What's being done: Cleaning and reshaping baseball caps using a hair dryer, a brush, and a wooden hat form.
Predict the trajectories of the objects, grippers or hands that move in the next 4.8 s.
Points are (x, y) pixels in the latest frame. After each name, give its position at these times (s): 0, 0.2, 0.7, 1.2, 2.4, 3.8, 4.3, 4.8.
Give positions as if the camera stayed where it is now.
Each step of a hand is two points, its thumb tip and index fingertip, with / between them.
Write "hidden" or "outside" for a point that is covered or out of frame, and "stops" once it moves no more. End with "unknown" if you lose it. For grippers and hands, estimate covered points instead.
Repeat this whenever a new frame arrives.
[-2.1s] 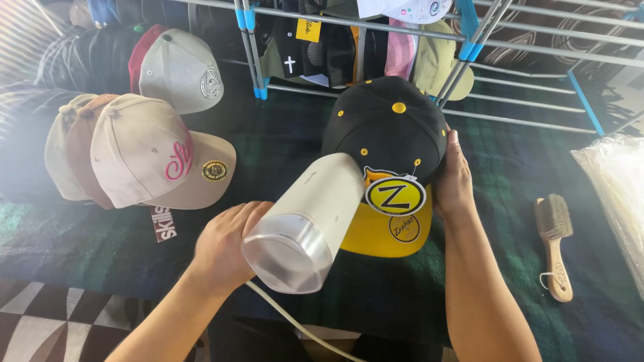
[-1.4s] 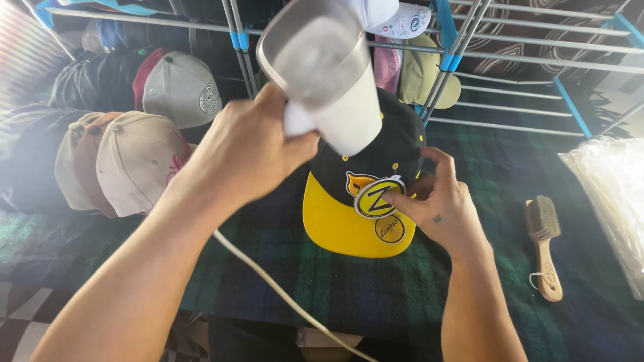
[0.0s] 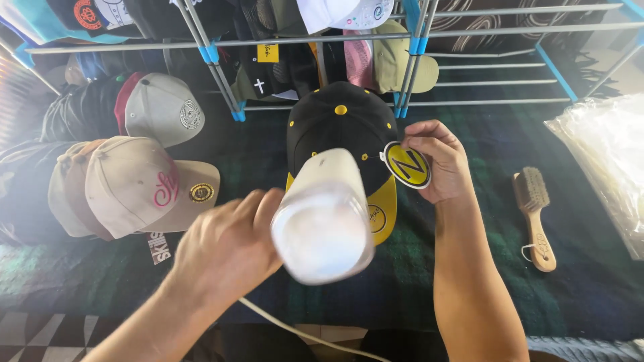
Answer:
white handheld steamer (hair dryer style): (324, 216) (296, 239) (266, 163) (244, 217) (280, 235) (261, 185) (227, 170) (253, 215)
black cap with yellow brim: (342, 146) (342, 146) (342, 146) (342, 146) (340, 166) (327, 164) (321, 165) (335, 167)
left hand: (277, 219)/(272, 209) (263, 256)/(257, 231) (262, 208)/(244, 179) (232, 250)/(212, 236) (248, 242)/(250, 223) (276, 211)/(254, 184) (243, 187)/(235, 181) (252, 221)/(233, 196)
right hand: (410, 138)/(409, 131) (408, 152)/(405, 144) (392, 161)/(393, 159) (422, 136)/(410, 147) (390, 194)/(393, 173) (397, 172)/(391, 121) (391, 172)/(388, 122) (392, 109)/(382, 98)

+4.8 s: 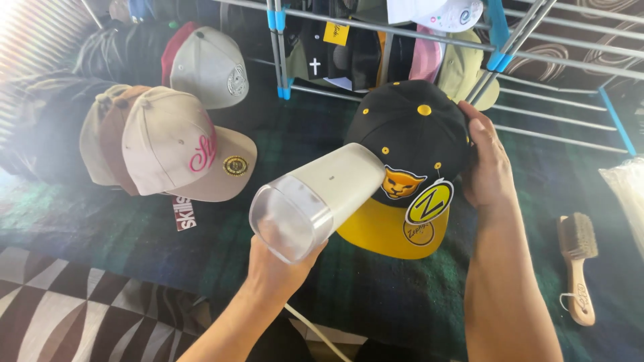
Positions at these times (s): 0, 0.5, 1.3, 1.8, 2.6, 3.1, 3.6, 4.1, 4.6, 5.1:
white handheld steamer (hair dryer style): (317, 201) (290, 128) (478, 102) (590, 115) (618, 246) (463, 272) (446, 249) (461, 242) (456, 248) (502, 223)
black cap with yellow brim: (408, 169) (401, 167) (414, 197) (436, 160) (436, 160) (417, 165) (414, 161) (423, 158) (424, 157) (429, 159)
left hand: (316, 208)/(297, 177) (303, 154)/(294, 159) (426, 156)/(396, 128) (534, 193)/(494, 142) (412, 213)/(438, 203) (422, 109)/(414, 92) (416, 111)/(399, 77) stops
right hand: (475, 121)/(459, 106) (471, 123)/(460, 101) (480, 129)/(473, 108) (573, 231)/(535, 243) (561, 281)/(547, 273) (477, 302)/(491, 287) (478, 262)/(464, 234) (478, 240)/(475, 227) (483, 237)/(484, 235) (511, 218)/(511, 223)

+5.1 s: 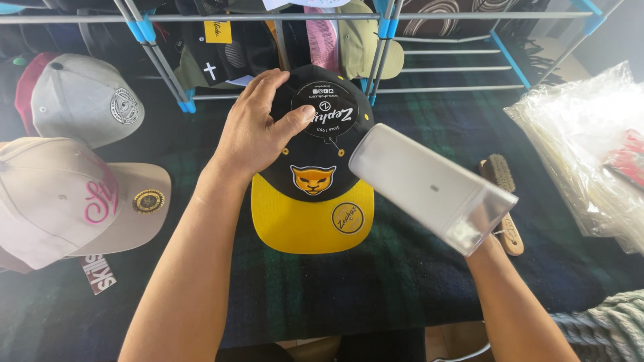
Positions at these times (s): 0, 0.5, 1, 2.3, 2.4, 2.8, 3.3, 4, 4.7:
white handheld steamer (hair dryer style): (431, 188) (453, 171) (446, 88) (445, 95) (442, 58) (416, 89) (453, 124) (422, 150) (422, 41)
black cap with yellow brim: (314, 163) (321, 169) (324, 167) (325, 168) (329, 168) (333, 166) (320, 172) (313, 180) (291, 183)
left hand: (307, 106)/(287, 74) (303, 117)/(275, 79) (296, 118)/(261, 85) (298, 121)/(262, 86) (297, 121)/(261, 86) (297, 123)/(263, 86) (301, 122)/(265, 86) (299, 121)/(264, 87) (290, 121)/(262, 86)
right hand: (438, 181)/(438, 186) (429, 201)/(435, 208) (444, 111)/(444, 130) (435, 123)/(435, 144) (436, 84)/(439, 105) (435, 93)/(420, 117) (461, 140)/(449, 150) (429, 156)/(420, 171) (434, 59)/(437, 81)

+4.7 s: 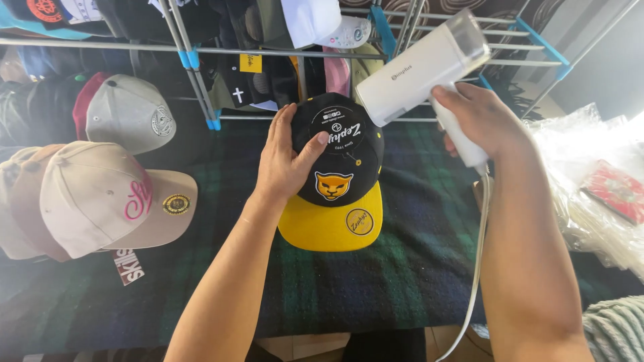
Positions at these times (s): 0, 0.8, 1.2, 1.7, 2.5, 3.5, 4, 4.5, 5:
white handheld steamer (hair dryer style): (427, 76) (452, 155) (434, 204) (367, 219) (275, 166) (441, 209) (438, 179) (394, 207) (312, 184)
black cap with yellow brim: (332, 173) (333, 174) (330, 174) (320, 168) (337, 156) (330, 170) (328, 170) (326, 168) (324, 145)
left hand: (321, 133)/(294, 106) (326, 133)/(293, 107) (306, 152)/(275, 128) (244, 196)/(292, 187) (218, 202)/(296, 188) (244, 199)/(300, 189) (244, 201)/(301, 186) (235, 204)/(296, 185) (226, 207)/(298, 188)
right hand: (437, 90)/(438, 108) (459, 169)/(449, 181) (447, 242)/(452, 235) (385, 260)/(382, 236) (292, 206)/(302, 176) (459, 246)/(456, 238) (452, 212)/(454, 199) (414, 247)/(418, 241) (329, 225)/(330, 187)

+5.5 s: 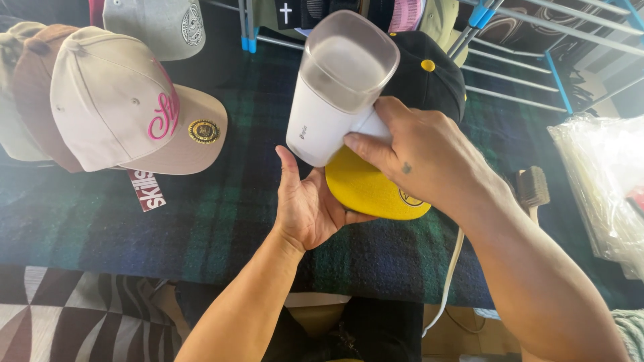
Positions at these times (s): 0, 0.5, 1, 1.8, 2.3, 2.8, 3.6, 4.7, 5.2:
white handheld steamer (hair dryer style): (340, 90) (320, 62) (512, 170) (431, 174) (359, 113) (291, 90) (548, 29) (514, 167) (548, 126)
black cap with yellow brim: (408, 106) (407, 109) (399, 124) (396, 116) (420, 109) (401, 109) (410, 129) (402, 127) (391, 132)
left hand: (274, 152)/(350, 141) (274, 151)/(349, 137) (292, 148)/(359, 140) (281, 153)/(352, 140) (282, 152)/(359, 147) (276, 152)/(348, 150) (386, 135)/(355, 94) (326, 76)/(357, 81) (347, 107)/(335, 95)
right hand: (352, 141)/(374, 128) (336, 117)/(341, 80) (531, 213)/(520, 190) (449, 222)/(447, 209) (372, 164)/(378, 134) (314, 141)/(333, 120) (564, 53)/(549, 62) (519, 185)/(491, 193) (559, 154)/(541, 148)

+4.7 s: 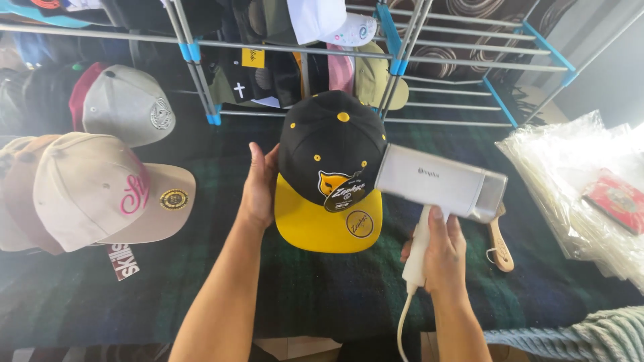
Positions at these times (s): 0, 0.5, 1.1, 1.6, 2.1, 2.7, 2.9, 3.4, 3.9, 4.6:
white handheld steamer (hair dryer style): (438, 189) (451, 150) (409, 56) (414, 136) (454, 156) (415, 115) (414, 154) (448, 181) (464, 152) (406, 75)
left hand: (247, 143)/(290, 138) (281, 162)/(278, 152) (282, 174)/(292, 179) (285, 170)/(291, 188) (285, 170)/(292, 187) (287, 169)/(292, 188) (286, 170)/(292, 188) (287, 172)/(293, 188) (281, 169)/(288, 185) (284, 172)/(287, 176)
right hand: (441, 204)/(428, 215) (461, 173)/(456, 168) (423, 65)/(425, 80) (422, 138)/(418, 158) (459, 174)/(450, 185) (430, 121)/(422, 141) (421, 155)/(415, 175) (456, 194)/(438, 211) (468, 172)/(464, 189) (416, 78)/(423, 105)

